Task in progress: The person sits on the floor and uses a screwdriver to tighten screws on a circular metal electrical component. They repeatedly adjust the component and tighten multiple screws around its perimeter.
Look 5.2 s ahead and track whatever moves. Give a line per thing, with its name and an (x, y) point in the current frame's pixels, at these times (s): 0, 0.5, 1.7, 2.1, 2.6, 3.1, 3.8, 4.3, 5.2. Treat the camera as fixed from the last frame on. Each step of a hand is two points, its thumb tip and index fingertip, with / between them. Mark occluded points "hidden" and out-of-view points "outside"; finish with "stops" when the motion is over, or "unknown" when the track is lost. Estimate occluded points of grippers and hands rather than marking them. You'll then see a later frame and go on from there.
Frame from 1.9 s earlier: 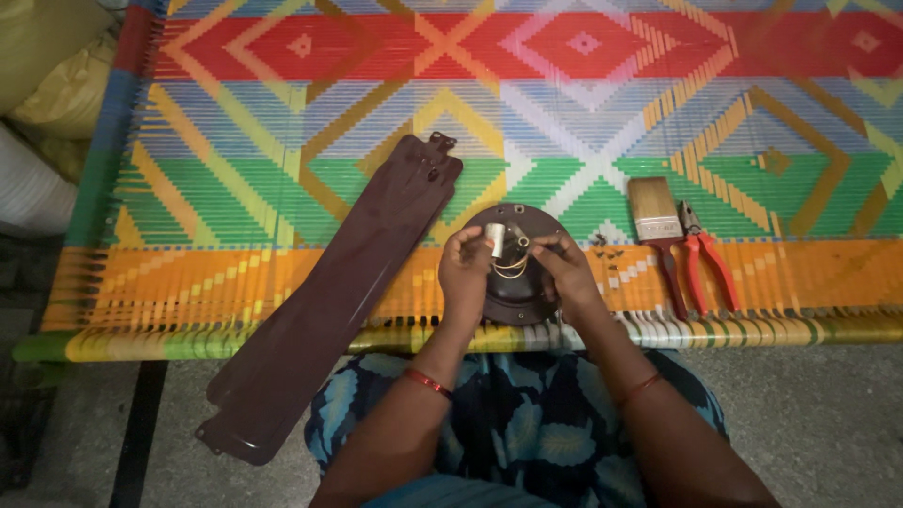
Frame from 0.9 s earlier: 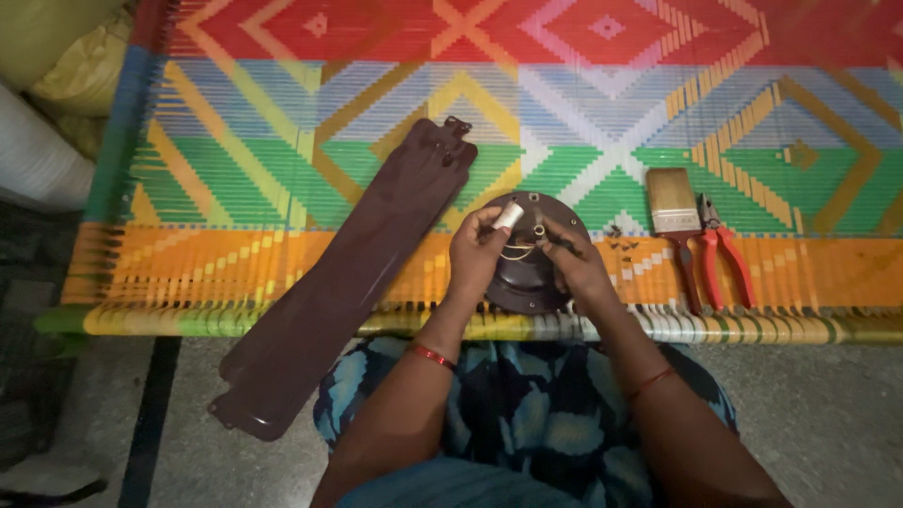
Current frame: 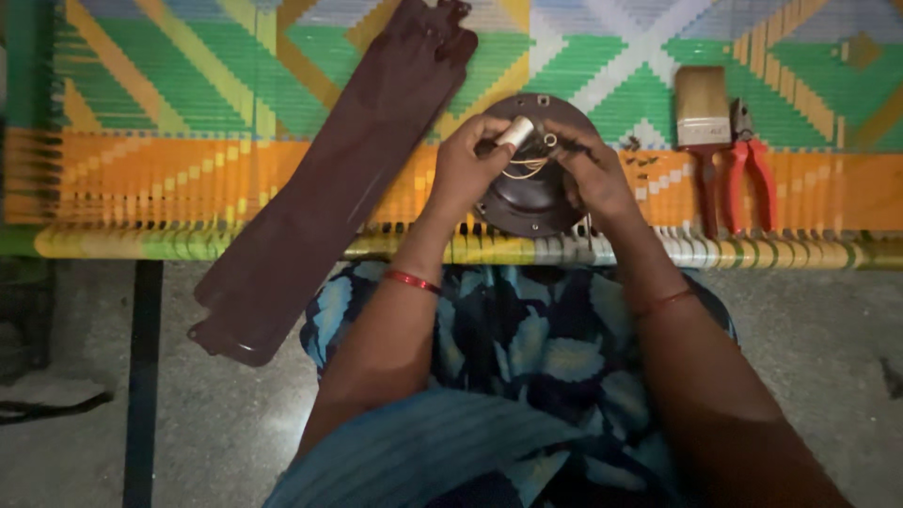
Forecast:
left hand: (510, 148)/(509, 129) (508, 152)/(509, 128) (514, 146)/(514, 117) (505, 135)/(513, 106) (505, 137)/(513, 108) (508, 138)/(520, 116) (512, 140)/(527, 118) (511, 140)/(528, 116) (510, 129)/(526, 104)
right hand: (561, 153)/(548, 129) (554, 158)/(540, 135) (555, 137)/(546, 146) (531, 171)/(537, 125) (532, 162)/(548, 114) (535, 164)/(549, 112) (533, 165)/(543, 119) (538, 169)/(549, 137) (562, 142)/(553, 128)

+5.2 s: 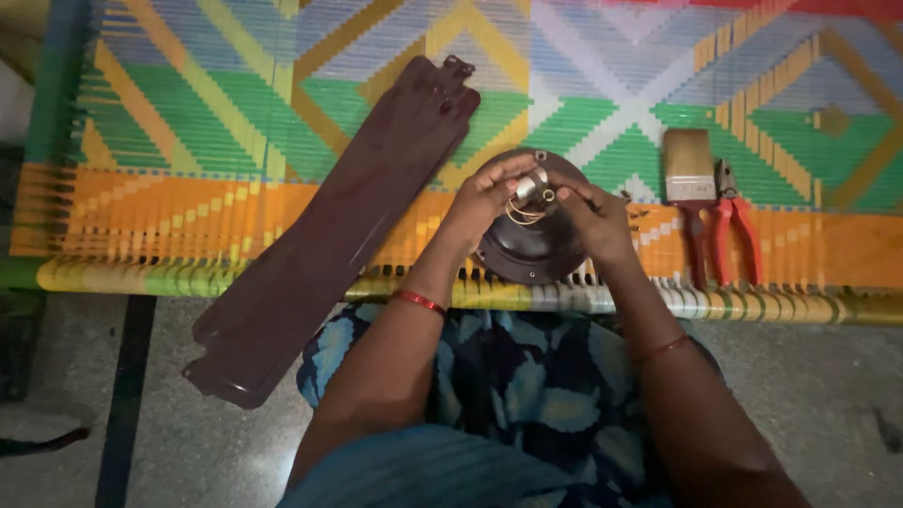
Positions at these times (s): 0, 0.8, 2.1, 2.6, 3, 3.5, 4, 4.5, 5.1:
round dark brown fan motor housing: (533, 216) (533, 216) (533, 216) (533, 216) (533, 216) (533, 216) (533, 216) (549, 226) (540, 232)
silver cylindrical capacitor with wires: (531, 183) (548, 197) stops
black-handled screwdriver: hidden (634, 221) (639, 249) (645, 244) (645, 244) (628, 218) (622, 255) (611, 217) (596, 220)
left hand: (514, 181)/(530, 159) (442, 170)/(446, 154) (468, 157)/(469, 152) (464, 162)/(473, 151) (496, 186)/(525, 151) outside/(386, 429) (515, 239)/(509, 216) (537, 236)/(527, 196) (529, 218)/(530, 207)
right hand: (562, 194)/(554, 181) (636, 204)/(642, 176) (658, 229)/(652, 207) (668, 230)/(663, 208) (675, 227)/(668, 207) (660, 232)/(662, 232) (624, 270)/(612, 242) (586, 233)/(587, 225) (569, 235)/(569, 232)

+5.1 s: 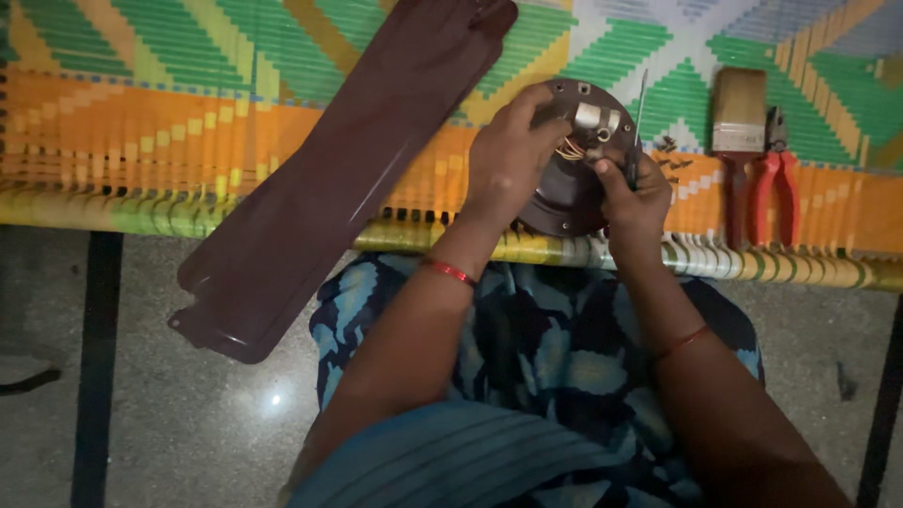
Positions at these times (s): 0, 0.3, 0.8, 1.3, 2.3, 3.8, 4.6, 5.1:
round dark brown fan motor housing: (567, 158) (570, 159) (570, 154) (578, 151) (589, 155) stops
black-handled screwdriver: (635, 147) (630, 151) (630, 142) (627, 146) (659, 180) (621, 149) (643, 148) (619, 221)
left hand: (559, 138)/(563, 125) (555, 148)/(564, 136) (554, 142)/(567, 128) (558, 149)/(571, 132) (579, 163)/(583, 135) (576, 155)/(575, 146) (585, 156)/(580, 150) (585, 152)/(581, 145)
right hand: (601, 163)/(600, 159) (598, 163)/(597, 163) (596, 158)/(592, 157) (597, 157)/(596, 162) (646, 197)/(653, 173) (605, 166)/(607, 152) (628, 165)/(631, 146) (615, 237)/(627, 219)

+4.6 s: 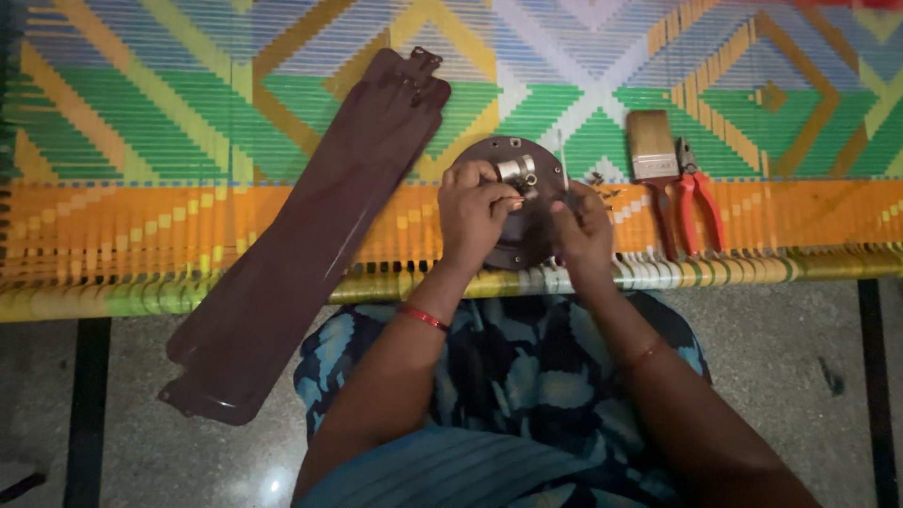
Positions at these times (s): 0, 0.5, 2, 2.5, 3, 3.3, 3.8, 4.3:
black-handled screwdriver: (567, 189) (559, 253) (552, 249) (578, 230) (555, 186) (560, 188) (554, 187) (552, 189)
left hand: (518, 203)/(513, 198) (519, 199)/(514, 194) (518, 199)/(512, 193) (515, 199)/(513, 195) (513, 200)/(509, 195) (511, 196)/(510, 193) (511, 195)/(510, 190) (508, 195)/(501, 167)
right hand: (557, 205)/(559, 189) (558, 268)/(566, 251) (554, 259)/(552, 249) (587, 235)/(577, 229) (534, 193)/(538, 183) stops

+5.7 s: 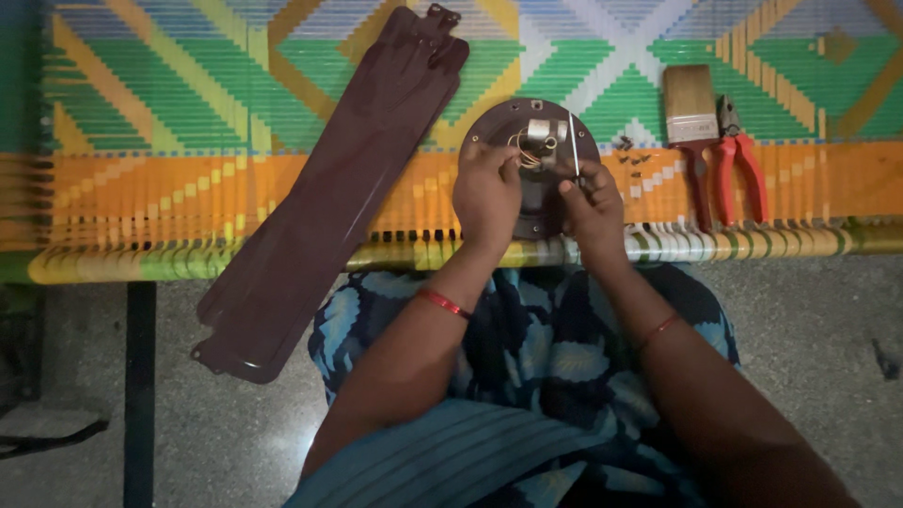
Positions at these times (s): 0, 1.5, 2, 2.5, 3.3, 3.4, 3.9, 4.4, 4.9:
black-handled screwdriver: (577, 175) (560, 221) (560, 222) (563, 221) (583, 155) (581, 152) stops
left hand: (514, 157)/(516, 152) (527, 153)/(509, 135) (535, 156)/(521, 129) (530, 150)/(520, 131) (520, 156)/(516, 147) (518, 156)/(514, 147) (519, 160)/(513, 135) (520, 162)/(514, 138) (519, 160)/(520, 141)
right hand: (564, 184)/(566, 168) (563, 228)/(560, 214) (563, 228)/(557, 215) (569, 230)/(563, 215) (561, 172)/(569, 154) (558, 165)/(566, 149) stops

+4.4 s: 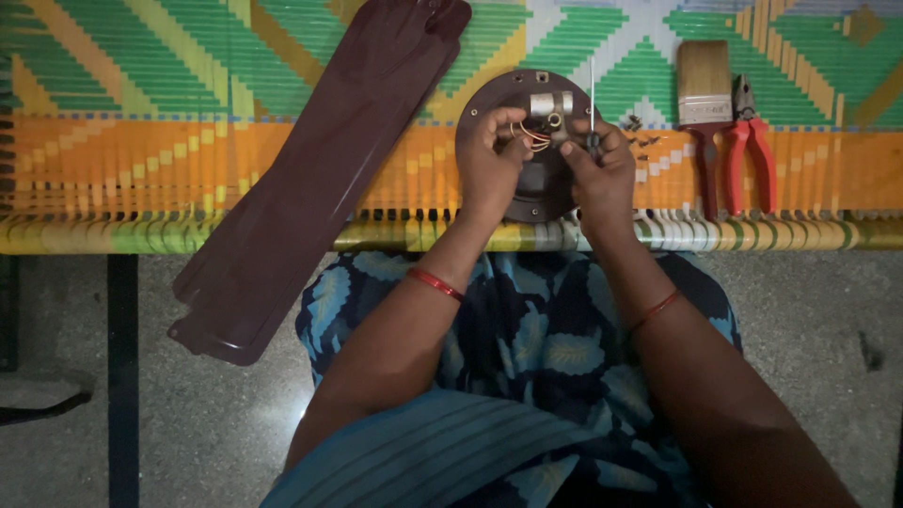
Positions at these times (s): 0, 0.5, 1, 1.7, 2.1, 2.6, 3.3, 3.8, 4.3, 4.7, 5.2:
black-handled screwdriver: (593, 130) (587, 131) (587, 130) (588, 128) (594, 132) (595, 202) (580, 204) (581, 204) (581, 202) (579, 187) (579, 189)
left hand: (527, 142)/(521, 116) (526, 141)/(528, 120) (535, 141)/(536, 133) (544, 134)/(540, 134) stops
right hand: (567, 145)/(577, 129) (564, 145)/(572, 129) (562, 142)/(572, 127) (563, 140)/(572, 123) (569, 142)/(586, 116) (591, 220)/(600, 198) (579, 217)/(586, 193) (577, 216)/(583, 194) (579, 217)/(587, 192) (580, 210)/(586, 187) (593, 195)/(577, 186)

